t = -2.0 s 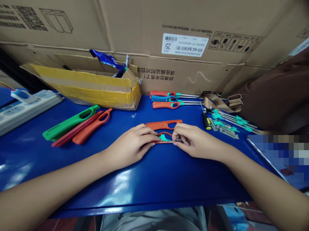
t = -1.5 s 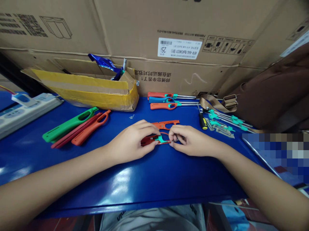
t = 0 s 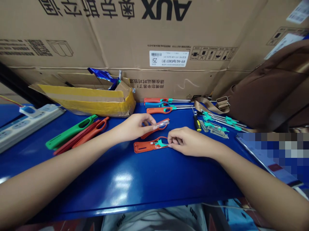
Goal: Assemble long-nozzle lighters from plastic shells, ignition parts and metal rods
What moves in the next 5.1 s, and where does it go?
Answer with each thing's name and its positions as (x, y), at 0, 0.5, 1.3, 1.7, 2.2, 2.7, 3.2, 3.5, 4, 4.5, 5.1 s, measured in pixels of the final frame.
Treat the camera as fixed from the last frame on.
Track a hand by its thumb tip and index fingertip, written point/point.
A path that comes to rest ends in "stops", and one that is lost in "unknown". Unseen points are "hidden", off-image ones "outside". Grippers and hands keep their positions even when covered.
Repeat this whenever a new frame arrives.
small clear gas tank: (162, 124) (149, 131) (142, 141) (140, 143) (142, 143) (143, 144) (143, 144) (143, 144) stops
left hand: (158, 127)/(156, 128) (145, 137)/(143, 134) (151, 146)/(147, 142) (151, 145)/(150, 143) (149, 144)/(155, 140) (149, 145)/(155, 140) (149, 145)/(155, 140) (150, 146)/(156, 141) stops
right hand: (172, 145)/(172, 147) (168, 147)/(169, 150) (168, 146)/(169, 147) (163, 144)/(164, 142) (158, 141)/(161, 142) (159, 142)/(161, 144) (159, 142)/(162, 145) (159, 142)/(161, 145) (159, 144)/(161, 146) (158, 145)/(159, 148) (157, 145)/(159, 148)

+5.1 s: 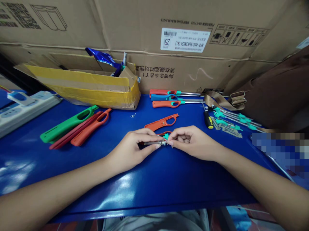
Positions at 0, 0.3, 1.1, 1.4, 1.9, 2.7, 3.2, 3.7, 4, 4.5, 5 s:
small clear gas tank: (153, 143) (153, 143) (153, 143) (152, 143) (153, 143) (149, 138) (147, 138) stops
left hand: (160, 145)/(168, 140) (160, 145)/(168, 139) (159, 145)/(167, 140) (159, 145)/(166, 139) (160, 146)/(167, 140) (156, 141)/(163, 136) (154, 140)/(159, 136) (153, 142)/(159, 138) (152, 141)/(158, 140) (151, 139)/(157, 139) (151, 142)/(156, 139)
right hand: (167, 143)/(168, 146) (168, 144)/(169, 146) (169, 143)/(169, 146) (168, 142)/(169, 146) (169, 142)/(169, 146) (180, 128)/(180, 129) (185, 139)/(181, 142) (186, 138)/(183, 145) (185, 139)/(182, 147) (181, 140)/(181, 145) (173, 143)/(172, 139)

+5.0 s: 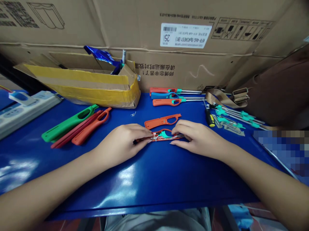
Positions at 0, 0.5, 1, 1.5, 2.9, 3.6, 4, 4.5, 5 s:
left hand: (152, 141)/(157, 138) (153, 144)/(164, 139) (155, 146)/(166, 141) (156, 147)/(164, 140) (150, 140)/(153, 137) (144, 140)/(150, 138) (145, 142)/(149, 139) (154, 141)/(157, 138) (154, 140)/(160, 133)
right hand: (173, 142)/(173, 137) (172, 141)/(174, 140) (173, 139)/(173, 139) (176, 137)/(173, 138) (180, 137)/(182, 139) (180, 137)/(183, 140) (181, 138)/(185, 141) stops

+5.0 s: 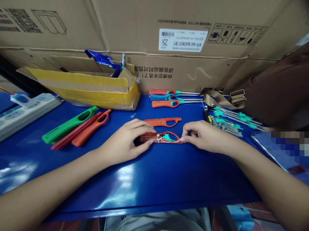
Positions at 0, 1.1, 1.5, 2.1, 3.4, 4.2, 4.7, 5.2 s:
orange lighter cover shell half: (162, 122) (162, 122) (162, 122) (162, 122) (164, 121) (160, 134) stops
left hand: (153, 141)/(159, 135) (147, 138)/(152, 134) (148, 140)/(152, 134) (152, 138)/(157, 136) (145, 130)/(153, 116) (149, 141)/(152, 133) stops
right hand: (181, 138)/(185, 143) (181, 138)/(185, 142) (183, 137)/(186, 141) (183, 136)/(185, 141) (180, 120)/(181, 121) (169, 138)/(167, 130) (170, 139)/(167, 131) (179, 142)/(175, 128)

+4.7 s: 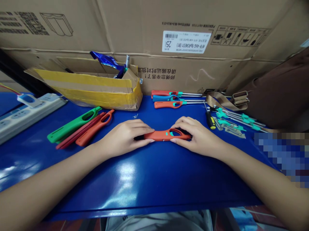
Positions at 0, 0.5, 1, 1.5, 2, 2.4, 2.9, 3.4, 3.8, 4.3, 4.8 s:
orange lighter cover shell half: (164, 135) (164, 133) (165, 124) (166, 126) (167, 123) (168, 124) (168, 122) (165, 133) (162, 138) stops
left hand: (152, 142)/(156, 135) (152, 140)/(155, 134) (153, 130)/(153, 126) (154, 133)/(155, 128) (154, 131)/(154, 123) (155, 128)/(154, 125) (154, 125)/(153, 123) (155, 137)/(153, 129) (151, 146)/(153, 138) (152, 146)/(153, 140) (154, 145)/(153, 141)
right hand: (173, 140)/(170, 132) (182, 143)/(178, 129) (194, 139)/(193, 132) (194, 136)/(190, 141) (192, 137)/(188, 140) (192, 136)/(188, 139) (192, 138)/(191, 142) (188, 137)/(187, 142) (187, 137)/(186, 141) (188, 136)/(188, 141) (189, 137)/(183, 135)

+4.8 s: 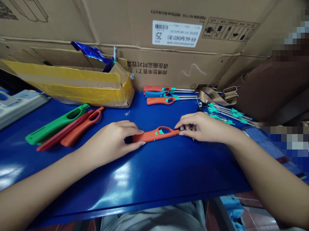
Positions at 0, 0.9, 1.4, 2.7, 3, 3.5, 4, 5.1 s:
orange lighter cover shell half: (155, 134) (155, 135) (154, 133) (155, 131) (153, 133) (154, 143) (153, 135) (154, 138)
orange lighter body with teal trigger and metal nozzle: (155, 138) (155, 138) (154, 137) (155, 133) (153, 136) (154, 146) (153, 137) (153, 140)
left hand: (145, 142)/(144, 138) (144, 143)/(143, 138) (142, 142)/(142, 134) (148, 136)/(144, 143) (149, 124)/(150, 139) (154, 153)/(156, 145) (145, 143)/(151, 138) (147, 144)/(150, 140)
right hand: (181, 133)/(175, 131) (176, 134)/(180, 137) (174, 134)/(178, 133) (173, 127)/(175, 127) (168, 138)/(162, 127) (167, 147)/(165, 145) (170, 138)/(174, 139) (163, 142)/(167, 138)

